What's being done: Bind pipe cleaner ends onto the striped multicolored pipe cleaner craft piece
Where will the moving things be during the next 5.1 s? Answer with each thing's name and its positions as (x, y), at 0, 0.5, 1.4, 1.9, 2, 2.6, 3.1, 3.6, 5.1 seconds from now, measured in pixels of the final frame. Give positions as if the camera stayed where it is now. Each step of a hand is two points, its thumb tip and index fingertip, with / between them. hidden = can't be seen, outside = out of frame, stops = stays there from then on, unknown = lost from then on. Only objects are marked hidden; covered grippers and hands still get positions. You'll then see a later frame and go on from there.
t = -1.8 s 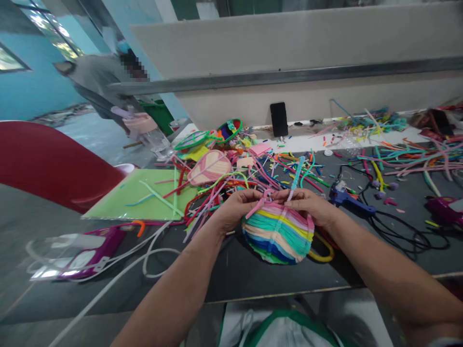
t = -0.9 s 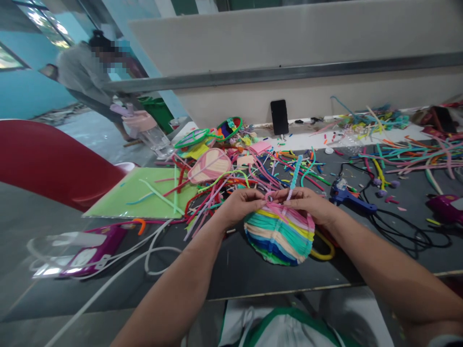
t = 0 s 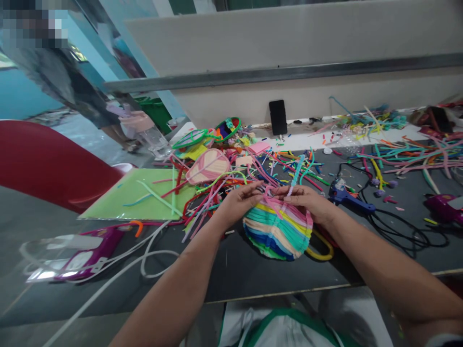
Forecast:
striped multicolored pipe cleaner fan: (278, 227) (264, 194) (279, 180) (274, 178) (273, 178) (274, 175) (274, 176) (275, 175) (271, 180)
left hand: (263, 197)/(264, 183) (248, 194)/(244, 191) (266, 196)/(268, 192) (267, 198)/(264, 196) (264, 197)/(262, 196) (265, 203)/(263, 192) (266, 202)/(266, 193) (263, 198)/(263, 192) (262, 193)/(260, 198)
right hand: (285, 200)/(276, 190) (320, 171)/(297, 161) (302, 175)/(302, 169) (297, 177)/(293, 168) (293, 185)/(290, 169) (294, 192)/(292, 168) (296, 190)/(293, 172) (295, 189)/(293, 172) (291, 195)/(287, 177)

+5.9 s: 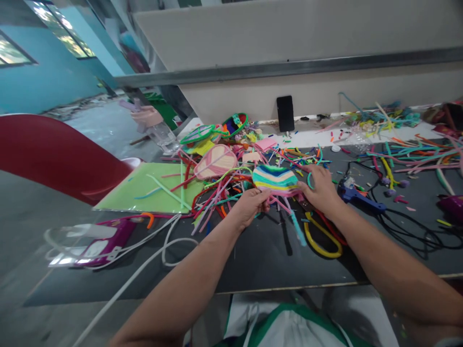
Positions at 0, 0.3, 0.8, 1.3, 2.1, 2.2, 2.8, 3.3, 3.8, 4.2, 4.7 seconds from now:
striped multicolored pipe cleaner fan: (276, 179) (274, 179) (270, 182) (268, 179) (278, 157) (278, 156) (281, 161) (281, 162) (286, 162) (286, 164) (279, 183)
left hand: (272, 189)/(265, 202) (278, 200)/(274, 205) (275, 205)/(273, 210) (270, 190)/(270, 198) (262, 184)/(264, 193) (262, 184)/(265, 191) (268, 195)/(274, 188) (268, 188)/(265, 190) (271, 188)/(267, 190) (270, 185)/(270, 196) (271, 189)/(267, 196)
right hand: (297, 185)/(298, 170) (281, 202)/(278, 200) (279, 200)/(279, 202) (272, 195)/(272, 197) (291, 206)/(290, 192) (289, 198)/(289, 191) (285, 201)/(285, 192) (283, 205)/(280, 192) (282, 204)/(286, 194) (279, 206)/(280, 195) (302, 189)/(303, 181)

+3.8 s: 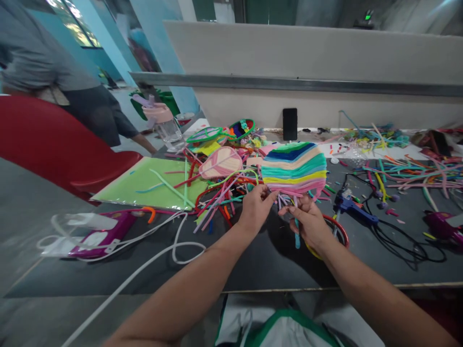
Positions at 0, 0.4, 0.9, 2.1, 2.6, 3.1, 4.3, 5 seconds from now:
striped multicolored pipe cleaner fan: (294, 169) (294, 171) (284, 188) (286, 202) (287, 202) (288, 195) (299, 180) (298, 180)
left hand: (277, 192)/(272, 194) (277, 189)/(276, 199) (276, 193)/(271, 200) (277, 201)/(275, 200) (276, 203)/(274, 199) (274, 198)/(277, 196) (275, 187)/(271, 193) (265, 183)/(264, 184)
right hand: (289, 207)/(292, 199) (286, 209)/(286, 199) (306, 195)/(306, 188) (263, 185)/(262, 186) (262, 184)/(255, 182) (310, 190)/(307, 180) stops

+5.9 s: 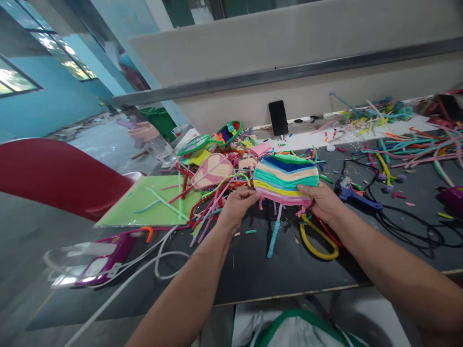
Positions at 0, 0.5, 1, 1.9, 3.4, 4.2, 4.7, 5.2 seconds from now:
striped multicolored pipe cleaner fan: (287, 180) (284, 180) (265, 168) (266, 168) (266, 169) (274, 174) (274, 176) (280, 182)
left hand: (261, 194)/(260, 199) (262, 195)/(266, 190) (252, 187)/(252, 179) (252, 187)/(254, 181) (254, 188)/(254, 187) (261, 195)/(263, 190) (262, 196)/(264, 191) (264, 197)/(261, 190)
right hand: (297, 187)/(294, 177) (297, 189)/(292, 179) (297, 189)/(290, 187) (297, 196)/(294, 185) (300, 188)/(303, 196) (300, 186)/(300, 185) stops

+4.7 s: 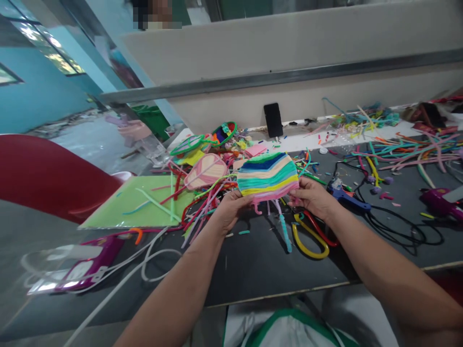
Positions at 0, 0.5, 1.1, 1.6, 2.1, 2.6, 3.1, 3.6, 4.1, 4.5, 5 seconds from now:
striped multicolored pipe cleaner fan: (268, 176) (274, 183) (279, 184) (277, 185) (278, 182) (281, 171) (281, 173) (277, 186) (276, 191) (279, 193) (280, 193)
left hand: (256, 197)/(258, 191) (258, 198)/(255, 190) (288, 206)/(285, 181) (287, 201)/(287, 185) (240, 174)/(239, 160) (247, 180)/(233, 160) (255, 180)/(244, 163) (263, 180)/(260, 171) (259, 176)/(256, 174) (262, 178)/(260, 174) (265, 181)/(260, 174)
right hand: (291, 192)/(291, 187) (292, 187)/(290, 186) (292, 185)/(291, 186) (292, 187)/(291, 187) (301, 183)/(300, 181) (308, 179)/(300, 174) (307, 179)/(299, 175) (300, 185)/(290, 187) (306, 173)/(299, 173) (305, 176)/(304, 179) (303, 178)/(300, 179)

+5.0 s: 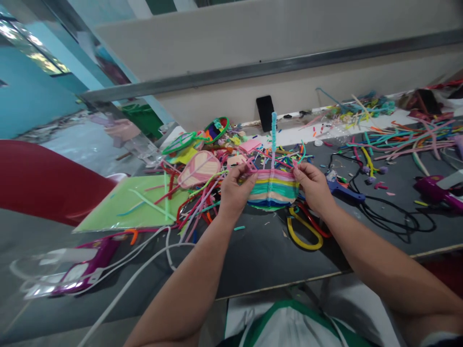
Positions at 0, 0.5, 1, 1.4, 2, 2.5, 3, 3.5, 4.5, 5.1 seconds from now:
striped multicolored pipe cleaner fan: (273, 188) (270, 189) (270, 189) (267, 172) (290, 150) (272, 163) (267, 160) (275, 159) (278, 156) (278, 156)
right hand: (295, 171)/(293, 173) (292, 173)/(292, 175) (291, 174)/(291, 177) (303, 164)/(300, 161) (309, 161)/(310, 155) (295, 171)/(292, 162) (299, 165)/(293, 164) stops

